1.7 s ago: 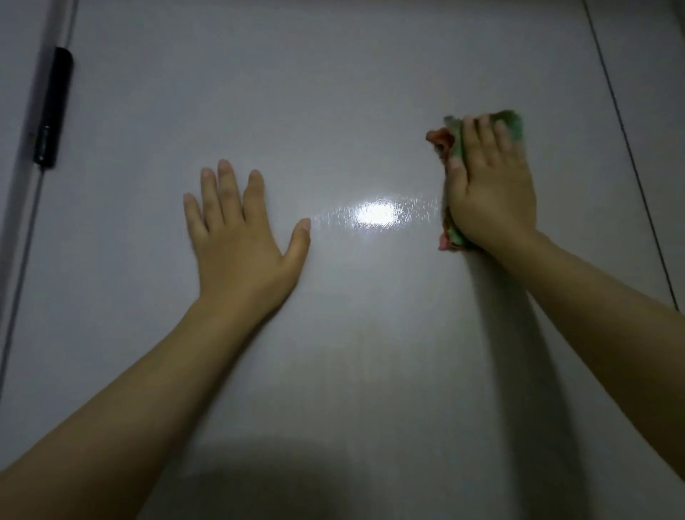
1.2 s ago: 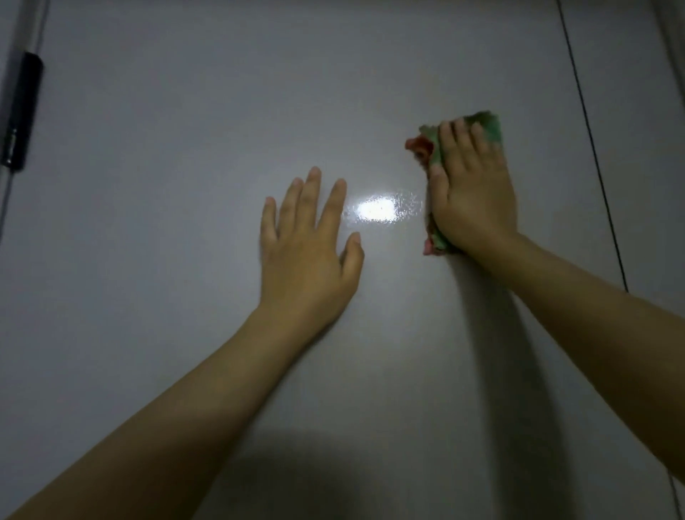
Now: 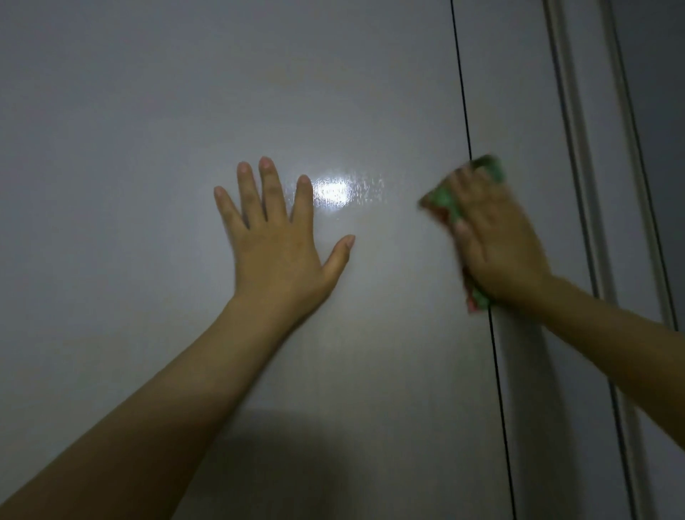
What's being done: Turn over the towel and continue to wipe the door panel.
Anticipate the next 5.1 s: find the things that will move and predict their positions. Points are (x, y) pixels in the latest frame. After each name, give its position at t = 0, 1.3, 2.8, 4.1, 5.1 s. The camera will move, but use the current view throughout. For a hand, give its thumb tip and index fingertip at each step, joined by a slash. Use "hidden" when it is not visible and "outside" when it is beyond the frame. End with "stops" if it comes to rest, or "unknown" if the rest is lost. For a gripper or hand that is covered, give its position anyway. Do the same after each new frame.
green and red cleaning towel: (474, 227) (486, 312) (535, 301) (321, 292) (228, 394)
left hand: (346, 230)/(297, 174) (420, 240)/(391, 188) (578, 311)/(586, 263) (358, 279)/(345, 226) (271, 378)/(265, 319)
right hand: (454, 219)/(456, 174) (459, 297)/(471, 249) (641, 398)/(633, 333) (460, 374)/(448, 325) (339, 397)/(329, 348)

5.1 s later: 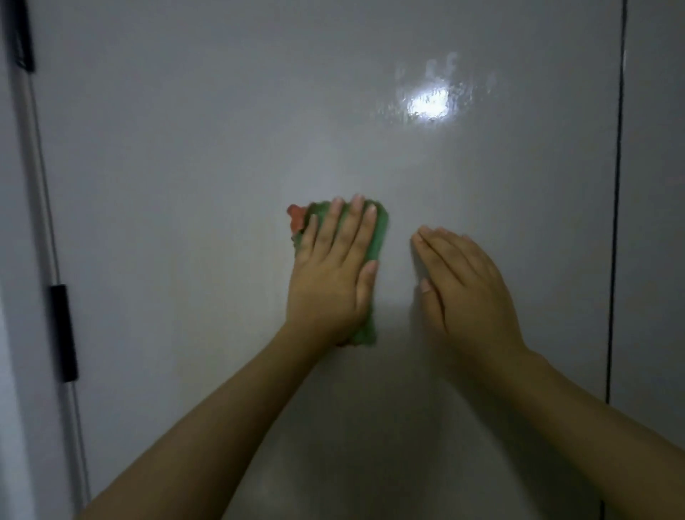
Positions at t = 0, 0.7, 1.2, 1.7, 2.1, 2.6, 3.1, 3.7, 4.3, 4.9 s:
green and red cleaning towel: (338, 268) (242, 260) (175, 279) (95, 294) (129, 303) (206, 315) (297, 347) (339, 339) (383, 270) (476, 307)
left hand: (371, 259)/(365, 210) (270, 245)/(250, 201) (200, 269)/(198, 223) (116, 276)/(98, 236) (151, 287)/(139, 249) (239, 306)/(224, 260) (328, 347)/(331, 300) (370, 337)/(379, 289) (419, 260)/(408, 211) (521, 307)/(523, 254)
right hand: (432, 275)/(424, 235) (328, 271)/(344, 237) (269, 276)/(291, 232) (261, 278)/(293, 234) (269, 282)/(291, 235) (334, 288)/(332, 252) (404, 325)/(395, 285) (469, 346)/(454, 299) (559, 372)/(550, 322) (622, 401)/(611, 348)

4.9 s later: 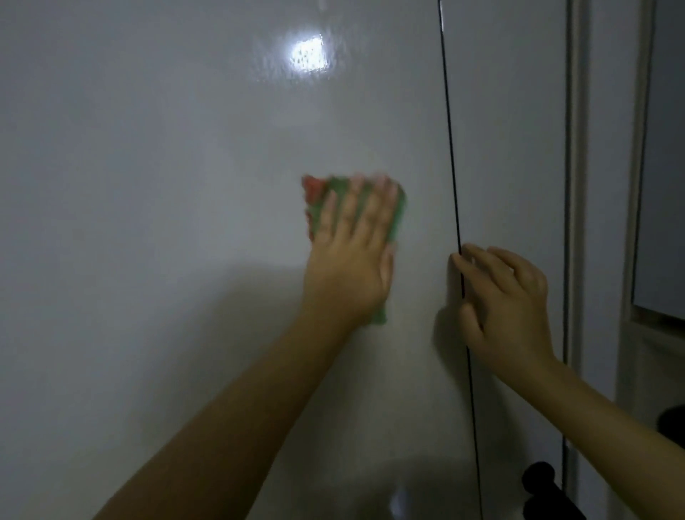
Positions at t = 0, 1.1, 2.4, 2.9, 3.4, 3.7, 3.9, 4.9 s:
green and red cleaning towel: (352, 244) (441, 296) (478, 290) (449, 319) (489, 375) (500, 330) (471, 373) (290, 416)
left hand: (389, 237)/(384, 186) (479, 306)/(496, 262) (506, 295)/(527, 251) (479, 324)/(496, 281) (519, 390)/(536, 353) (527, 328)/(526, 287) (495, 366)/(490, 322) (304, 390)/(263, 366)
right hand: (470, 297)/(462, 257) (535, 329)/(529, 276) (578, 379)/(566, 320) (545, 391)/(544, 333) (570, 401)/(561, 346) (571, 409)/(557, 354) (547, 402)/(540, 342) (400, 398)/(392, 346)

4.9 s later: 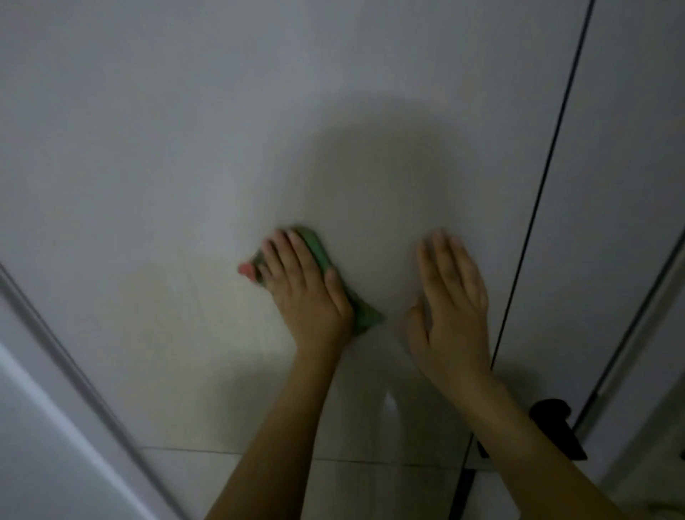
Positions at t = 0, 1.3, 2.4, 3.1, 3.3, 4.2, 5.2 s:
green and red cleaning towel: (308, 282) (142, 281) (83, 308) (98, 338) (111, 337) (206, 273) (412, 322)
left hand: (326, 262)/(289, 229) (155, 256)/(122, 225) (77, 286)/(44, 275) (98, 317)/(49, 304) (111, 317)/(67, 305) (237, 258)/(211, 217) (450, 326)/(479, 291)
right hand: (422, 291)/(428, 237) (235, 272)/(229, 226) (203, 285)/(186, 222) (194, 280)/(183, 220) (198, 281)/(181, 220) (306, 289)/(304, 238) (515, 339)/(533, 285)

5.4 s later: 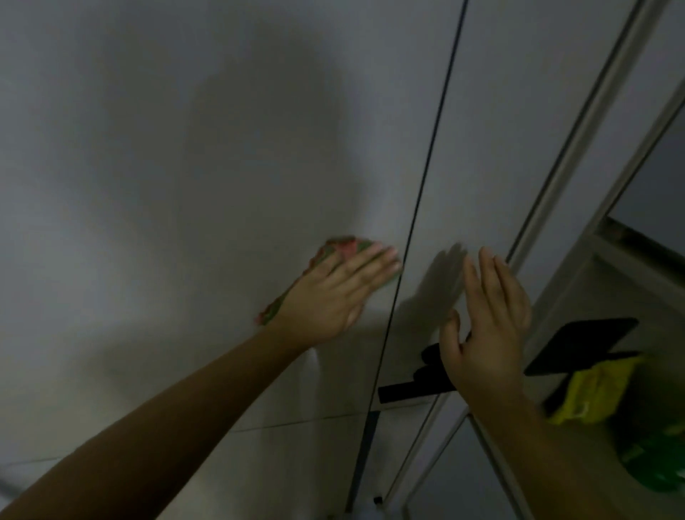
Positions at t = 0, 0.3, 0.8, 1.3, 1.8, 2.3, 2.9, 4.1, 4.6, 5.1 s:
green and red cleaning towel: (323, 281) (381, 297) (420, 307) (412, 322) (383, 332) (349, 338) (351, 337) (380, 378) stops
left hand: (360, 285)/(394, 254) (408, 306)/(444, 280) (442, 324)/(478, 306) (431, 343)/(467, 329) (393, 345)/(439, 338) (373, 355)/(410, 343) (379, 356)/(406, 332) (403, 382)/(413, 359) (404, 378)/(409, 355) (402, 383)/(405, 355)
right hand: (456, 305)/(476, 257) (484, 307)/(501, 261) (496, 329)/(506, 278) (497, 335)/(500, 287) (476, 355)/(490, 306) (415, 394)/(416, 378) (407, 397)/(409, 375) (413, 387)/(411, 384) (413, 386)/(412, 385) (429, 386)/(413, 379)

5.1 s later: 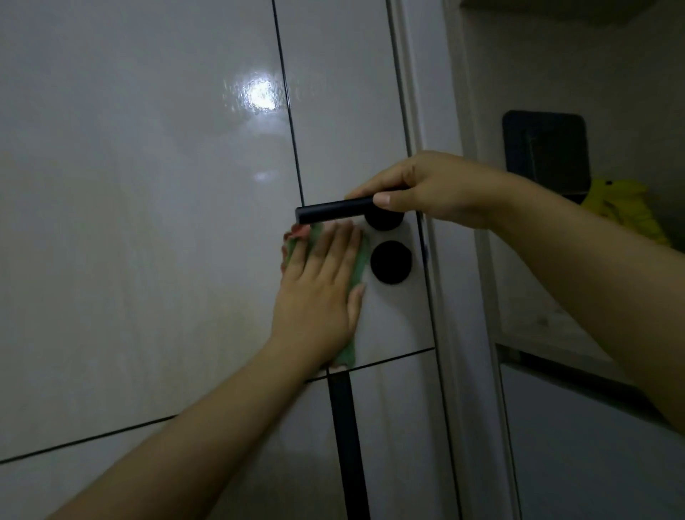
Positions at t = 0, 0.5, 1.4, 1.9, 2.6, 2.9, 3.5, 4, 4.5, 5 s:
green and red cleaning towel: (322, 292) (315, 315) (203, 244) (240, 215) (139, 214) (42, 185) (85, 227) outside outside outside
left hand: (359, 282)/(347, 232) (354, 307)/(344, 256) (248, 227)/(239, 173) (278, 207)/(289, 160) (174, 188)/(137, 133) (75, 153)/(33, 97) (130, 202)/(113, 143) outside outside outside
right hand: (373, 202)/(345, 196) (370, 197)/(345, 194) (330, 187)/(347, 205) (309, 192)/(337, 227) (306, 191)/(336, 233) (289, 192)/(334, 230) (213, 233)/(222, 228) (152, 252)/(162, 217) (11, 251)/(3, 194) outside

